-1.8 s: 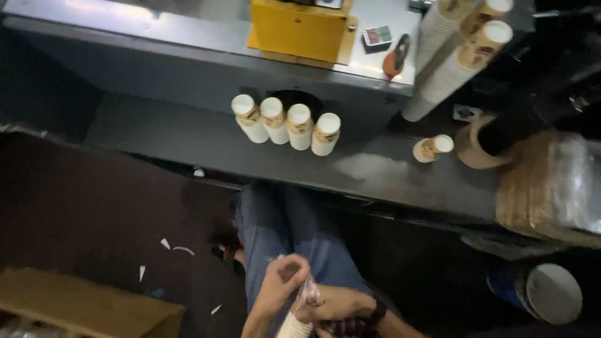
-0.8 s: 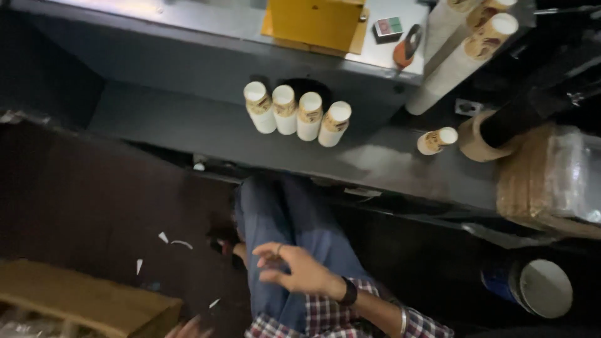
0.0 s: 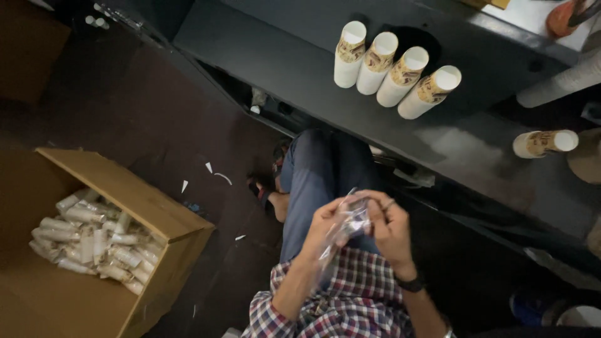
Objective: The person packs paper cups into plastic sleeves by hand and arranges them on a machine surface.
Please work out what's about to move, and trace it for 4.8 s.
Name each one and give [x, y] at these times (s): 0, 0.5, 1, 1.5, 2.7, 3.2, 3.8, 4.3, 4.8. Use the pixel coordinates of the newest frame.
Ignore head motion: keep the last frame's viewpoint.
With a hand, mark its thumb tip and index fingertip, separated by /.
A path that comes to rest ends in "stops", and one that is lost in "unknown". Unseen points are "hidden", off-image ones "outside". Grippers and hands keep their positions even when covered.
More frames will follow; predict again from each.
clear plastic sleeve: [342, 235] [338, 235] [330, 239] [426, 94] hidden hidden hidden hidden hidden
short paper cup stack: [429, 92] [429, 92] [429, 92] [410, 117] hidden hidden hidden hidden hidden
small stack of a few cups: [544, 144] [544, 144] [544, 144] [544, 144] [544, 144] outside hidden hidden hidden
tall paper cup stack: [568, 80] [568, 80] [568, 80] [568, 80] [568, 80] [568, 80] [598, 103] [470, 82] [511, 113]
left hand: [343, 206]/[356, 206] [342, 226]/[342, 226] [355, 223]/[353, 227] [387, 120]/[392, 119] unknown
right hand: [369, 203]/[357, 200] [365, 205]/[357, 218] [372, 230]/[370, 232] [420, 119]/[425, 106] [496, 164]/[531, 151] outside [553, 121]/outside [415, 109]/[444, 80] [467, 127]/[536, 95]

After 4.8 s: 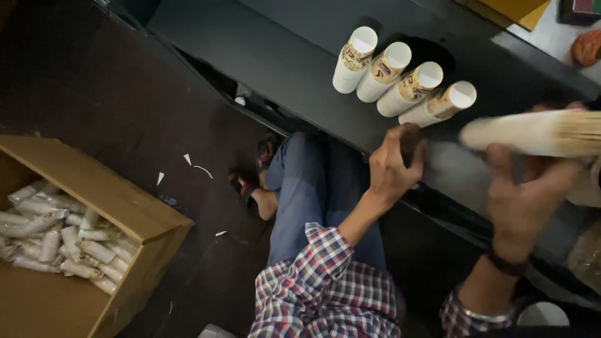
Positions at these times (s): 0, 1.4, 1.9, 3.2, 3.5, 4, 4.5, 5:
tall paper cup stack: [535, 133] [481, 112] stops
tall paper cup stack: hidden hidden outside [548, 169] [523, 162] [505, 135] [432, 137] [405, 103]
short paper cup stack: [439, 105] [461, 93] stops
short paper cup stack: hidden hidden hidden [520, 159] [434, 112] [447, 87] stops
left hand: [427, 143]/[410, 127] [443, 162]/[440, 139] [442, 159]/[442, 144] [474, 169]/[456, 144] [391, 128]/[367, 112] [424, 162]/[415, 145] [416, 151]/[401, 131] [391, 133]/[381, 123]
right hand: [489, 145]/[570, 118] outside outside [497, 168]/[535, 162] [504, 161]/[556, 142] [476, 140]/[513, 122] [462, 162]/[495, 135] outside

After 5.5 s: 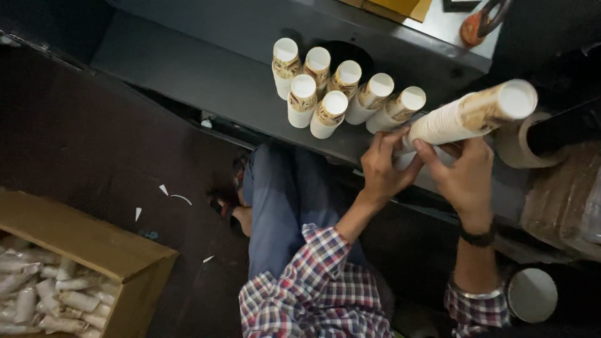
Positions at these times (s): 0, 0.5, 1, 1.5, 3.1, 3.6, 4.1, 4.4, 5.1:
tall paper cup stack: [467, 116] [512, 124] [464, 143] [431, 129] [429, 103] stops
short paper cup stack: hidden [419, 129] [360, 123] [350, 110] stops
tall paper cup stack: hidden hidden hidden hidden hidden [304, 208] [485, 165] [422, 118] [459, 127]
left hand: [427, 150]/[410, 125] [422, 148]/[390, 128] [368, 143]/[343, 132] [424, 148]/[404, 124] [417, 142]/[411, 120] [311, 201]/[310, 140] [376, 210]/[366, 180] [382, 169]/[365, 144] [389, 146]/[358, 133]
right hand: [419, 144]/[438, 119] [473, 142]/[527, 111] [445, 149]/[486, 126] [414, 137]/[447, 110] unknown

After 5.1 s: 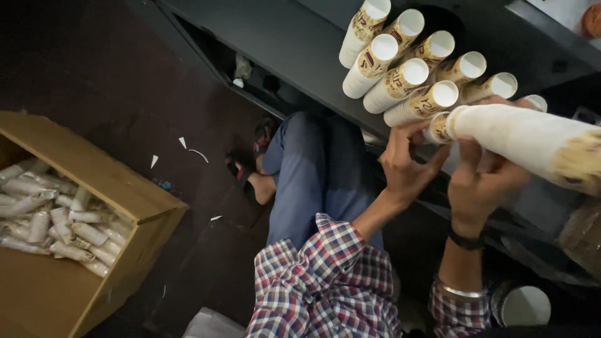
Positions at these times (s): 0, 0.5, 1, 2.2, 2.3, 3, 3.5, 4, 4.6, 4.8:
tall paper cup stack: [526, 139] [500, 167] [465, 141] [445, 139] stops
short paper cup stack: [436, 129] [423, 118] stops
clear plastic sleeve: hidden hidden hidden outside outside outside [376, 223] [341, 224] [361, 208] [356, 213]
left hand: [449, 144]/[423, 123] [416, 139]/[394, 124] [446, 161]/[430, 136] [327, 198]/[324, 187] [326, 197]/[323, 187] [375, 213]/[375, 203] [387, 213]/[396, 210] [344, 197]/[351, 194] [353, 213]/[352, 213] [350, 216]/[354, 206]
right hand: [464, 135]/[511, 115] [479, 169]/[540, 157] [446, 151]/[485, 130] outside outside outside [370, 265]/[362, 256] [364, 246]/[369, 218] [392, 192]/[401, 173] [387, 193]/[385, 188]

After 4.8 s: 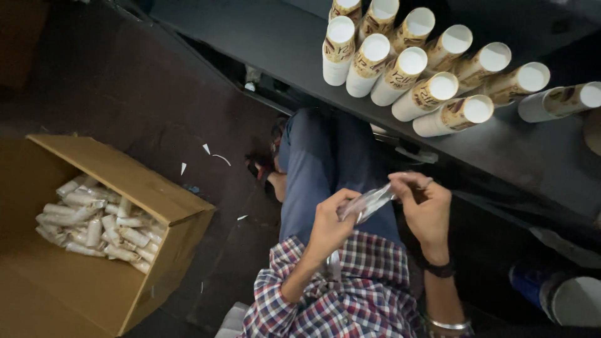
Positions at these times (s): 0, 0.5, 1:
clear plastic sleeve: [364, 205] [370, 207] [359, 219]
left hand: [359, 209]/[362, 198] [357, 214]/[361, 207] [355, 194]/[353, 186]
right hand: [394, 182]/[393, 176] [406, 180]/[404, 176] [400, 201]/[400, 184]

